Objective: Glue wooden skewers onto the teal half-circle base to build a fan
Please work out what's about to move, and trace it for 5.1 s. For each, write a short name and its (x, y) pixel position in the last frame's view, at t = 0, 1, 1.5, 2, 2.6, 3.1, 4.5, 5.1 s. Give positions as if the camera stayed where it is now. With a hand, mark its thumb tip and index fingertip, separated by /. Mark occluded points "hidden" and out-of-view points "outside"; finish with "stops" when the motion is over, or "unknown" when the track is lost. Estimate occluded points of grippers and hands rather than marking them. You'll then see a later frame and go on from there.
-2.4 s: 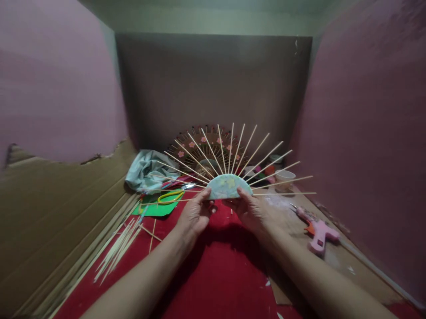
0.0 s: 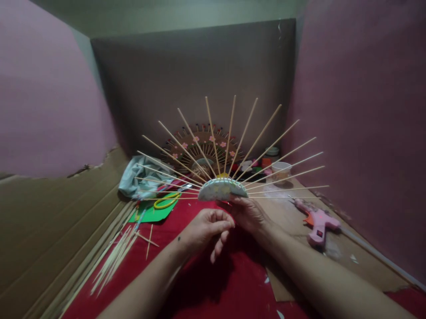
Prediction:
teal half-circle fan with wooden skewers: (223, 188) (216, 190) (215, 193) (216, 193) (208, 188) (207, 188) (207, 186) (207, 191)
left hand: (234, 223)/(233, 226) (206, 190)/(208, 189) (204, 192)/(208, 193) (204, 192)/(207, 193) (196, 191)/(198, 190) (195, 192)/(198, 190) (206, 195)/(202, 191) (209, 197)/(206, 194)
right hand: (230, 199)/(232, 192) (232, 189)/(226, 190) (237, 184)/(223, 193) (239, 182)/(222, 194) (229, 192)/(225, 196) (229, 193)/(225, 198) (230, 192)/(225, 193) (226, 196)/(221, 197)

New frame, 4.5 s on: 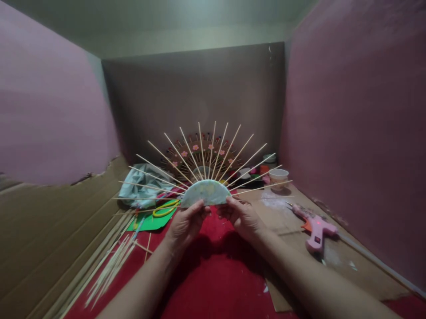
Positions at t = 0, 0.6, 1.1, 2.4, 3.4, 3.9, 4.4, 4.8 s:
teal half-circle fan with wooden skewers: (206, 192) (205, 197) (202, 200) (176, 187) (178, 191) (187, 205) (190, 211) (190, 211)
jute twine: hidden hidden hidden (220, 191) (227, 190) (255, 175) (237, 195) (244, 198)
left hand: (205, 201)/(201, 197) (207, 204)/(204, 200) (209, 204)/(210, 203) (181, 188)/(182, 189) (186, 191)/(185, 195) (199, 203)/(200, 205) (239, 224)/(242, 230) (146, 183)/(152, 183)
right hand: (228, 198)/(223, 200) (224, 202)/(219, 204) (220, 207)/(215, 210) (218, 195)/(220, 194) (228, 194)/(230, 198) (253, 184)/(250, 182) (238, 196)/(239, 195) (252, 197)/(253, 193)

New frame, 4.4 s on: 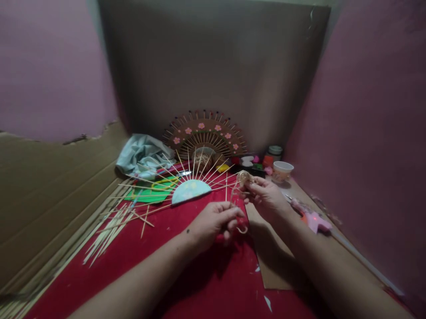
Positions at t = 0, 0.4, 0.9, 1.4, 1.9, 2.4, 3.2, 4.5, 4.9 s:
jute twine: (243, 182) (249, 186) (227, 174) (226, 209) (216, 197) (219, 203) (208, 250) (216, 262) (225, 228)
left hand: (243, 210)/(244, 216) (147, 155)/(156, 156) (72, 150)/(83, 149) (140, 156)/(149, 154) (201, 179)/(211, 180) (195, 181)/(196, 189) (201, 178)/(214, 185) (208, 182)/(216, 184) (236, 215)/(236, 227)
right hand: (245, 183)/(244, 182) (255, 186)/(257, 182) (267, 183)/(269, 178) (260, 189)/(261, 173) (215, 215)/(212, 211) (228, 204)/(239, 215) (209, 233)/(214, 238) (220, 230)/(225, 236) (230, 211)/(229, 213)

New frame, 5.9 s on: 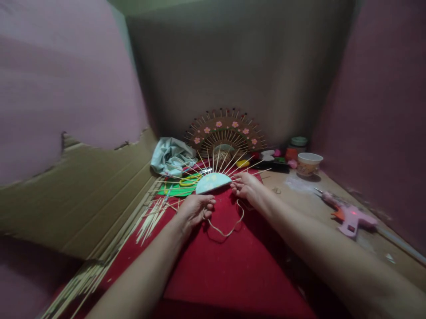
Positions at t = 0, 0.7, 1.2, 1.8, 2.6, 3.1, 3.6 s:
teal half-circle fan with wooden skewers: (213, 182) (231, 181) (254, 178) (255, 180) (253, 173) (229, 168) (228, 168)
pink hot glue gun: (350, 217) (350, 217) (350, 217) (350, 217) (350, 217) (350, 217) (338, 207)
left hand: (213, 200)/(215, 197) (229, 181)/(224, 182) (249, 185)/(245, 187) (249, 185)/(245, 185) (243, 186)/(238, 184) (223, 178)/(222, 172) (220, 178)/(223, 171)
right hand: (231, 172)/(230, 176) (252, 176)/(252, 175) (266, 181)/(257, 190) (268, 186)/(258, 191) (267, 188)/(258, 193) (292, 203)/(282, 202) (336, 212)/(343, 206)

